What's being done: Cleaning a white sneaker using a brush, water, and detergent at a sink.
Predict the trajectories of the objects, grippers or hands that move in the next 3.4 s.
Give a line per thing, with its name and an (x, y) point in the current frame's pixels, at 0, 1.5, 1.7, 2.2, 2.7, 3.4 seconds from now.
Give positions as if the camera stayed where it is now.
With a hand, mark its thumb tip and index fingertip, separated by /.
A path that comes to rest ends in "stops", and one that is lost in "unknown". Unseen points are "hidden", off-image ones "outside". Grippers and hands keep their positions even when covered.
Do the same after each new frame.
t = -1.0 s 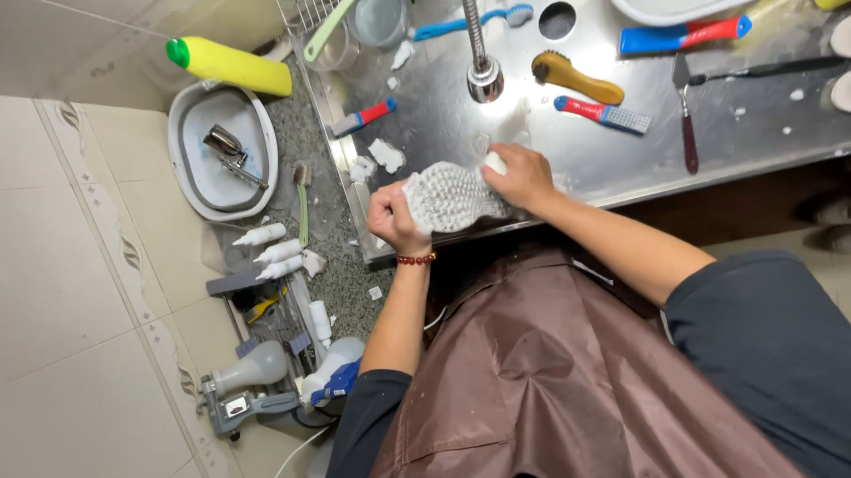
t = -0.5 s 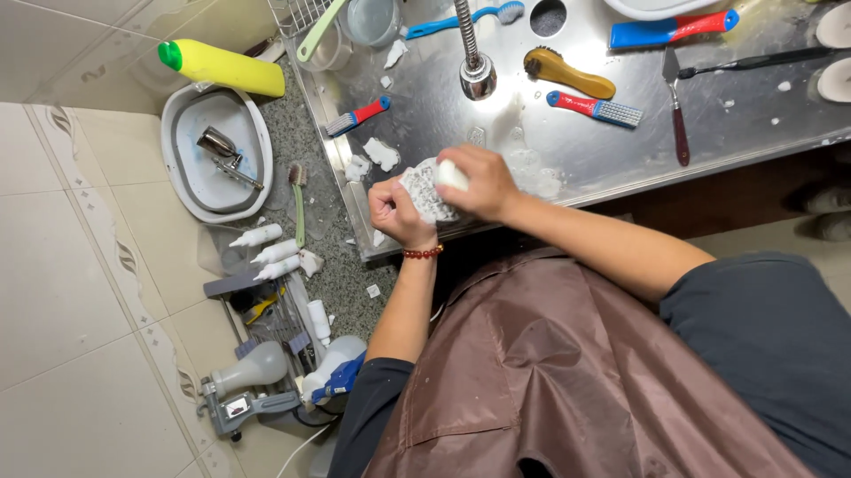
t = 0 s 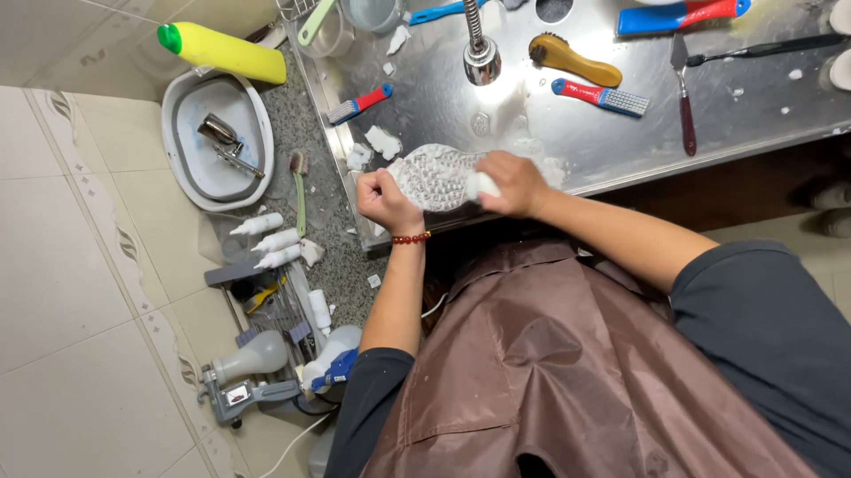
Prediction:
white sneaker: (440, 178) (433, 190) (451, 180) (451, 180) (465, 155) (461, 162)
white sponge: (483, 185) (447, 166) (470, 157) (493, 159) (498, 179) (501, 139)
left hand: (379, 166)/(388, 181) (382, 179)/(413, 178) (412, 158)/(448, 153) (448, 141)/(481, 144) (410, 148)/(449, 147) (412, 144)/(418, 149)
right hand: (474, 196)/(471, 169) (442, 169)/(443, 138) (467, 157)/(466, 121) (491, 156)/(494, 121) (484, 188)/(488, 158) (487, 143)/(492, 120)

